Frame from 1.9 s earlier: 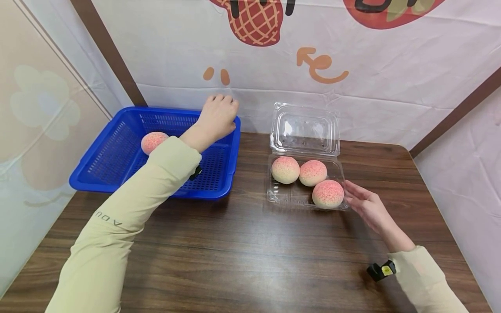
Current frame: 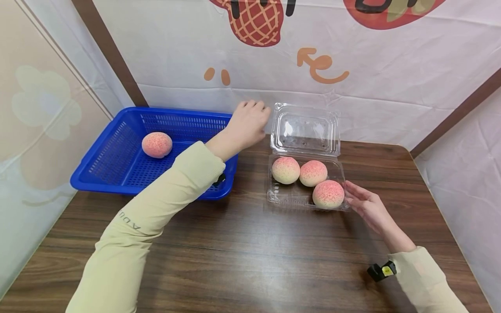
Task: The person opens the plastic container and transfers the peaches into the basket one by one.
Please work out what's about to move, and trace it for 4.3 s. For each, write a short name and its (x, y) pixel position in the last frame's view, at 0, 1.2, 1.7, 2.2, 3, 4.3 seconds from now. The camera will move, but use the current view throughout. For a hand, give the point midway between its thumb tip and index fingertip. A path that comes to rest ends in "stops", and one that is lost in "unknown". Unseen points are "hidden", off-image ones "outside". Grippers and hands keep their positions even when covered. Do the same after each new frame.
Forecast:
left hand: (252, 122) (265, 133) (268, 139) (274, 147) (279, 151) (279, 163)

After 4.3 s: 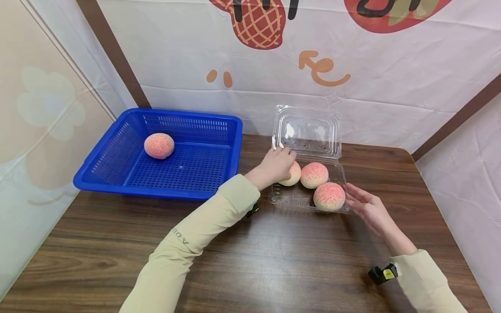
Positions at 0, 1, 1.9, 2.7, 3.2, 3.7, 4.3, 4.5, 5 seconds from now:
pink and cream peach: (290, 175) (290, 175) (290, 175) (292, 175) (292, 172) (294, 167) (293, 161) stops

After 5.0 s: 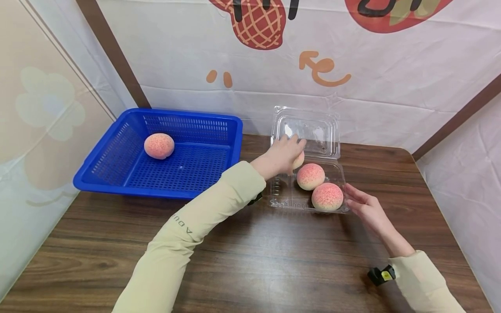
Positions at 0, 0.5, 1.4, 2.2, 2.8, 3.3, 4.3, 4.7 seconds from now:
pink and cream peach: (294, 159) (296, 156) (295, 151) (289, 146) (284, 143) (279, 138) (270, 134) (265, 132)
left hand: (288, 160) (289, 157) (287, 153) (287, 138) (282, 136) (278, 131) (268, 126) (258, 128)

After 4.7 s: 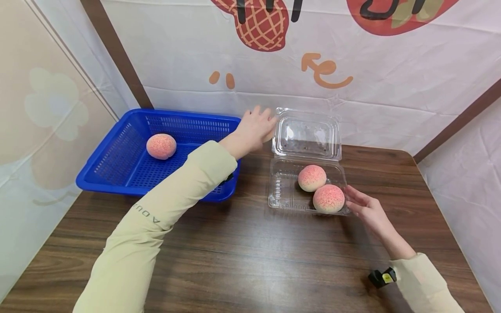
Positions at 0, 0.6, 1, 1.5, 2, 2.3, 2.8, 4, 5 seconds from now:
pink and cream peach: (267, 133) (256, 131) (251, 130) (241, 128) (233, 128) (227, 128) (219, 130) (204, 134) (197, 141)
left hand: (261, 129) (247, 131) (241, 132) (233, 131) (225, 131) (220, 131) (212, 131) (197, 132) (190, 137)

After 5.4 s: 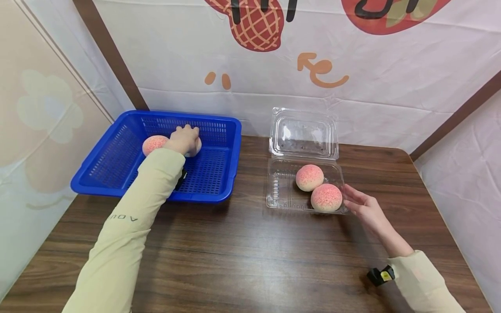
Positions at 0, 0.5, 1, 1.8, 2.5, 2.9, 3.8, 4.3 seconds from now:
left hand: (185, 139) (185, 143) (185, 146) (189, 138) (194, 132) (198, 129) (206, 124) (211, 122)

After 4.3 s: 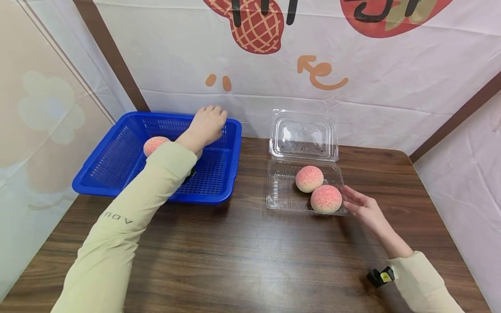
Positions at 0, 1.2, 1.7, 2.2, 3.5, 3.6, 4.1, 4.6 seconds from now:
left hand: (212, 123) (224, 121) (230, 122) (235, 122) (250, 126) (251, 126) (259, 128) (265, 130)

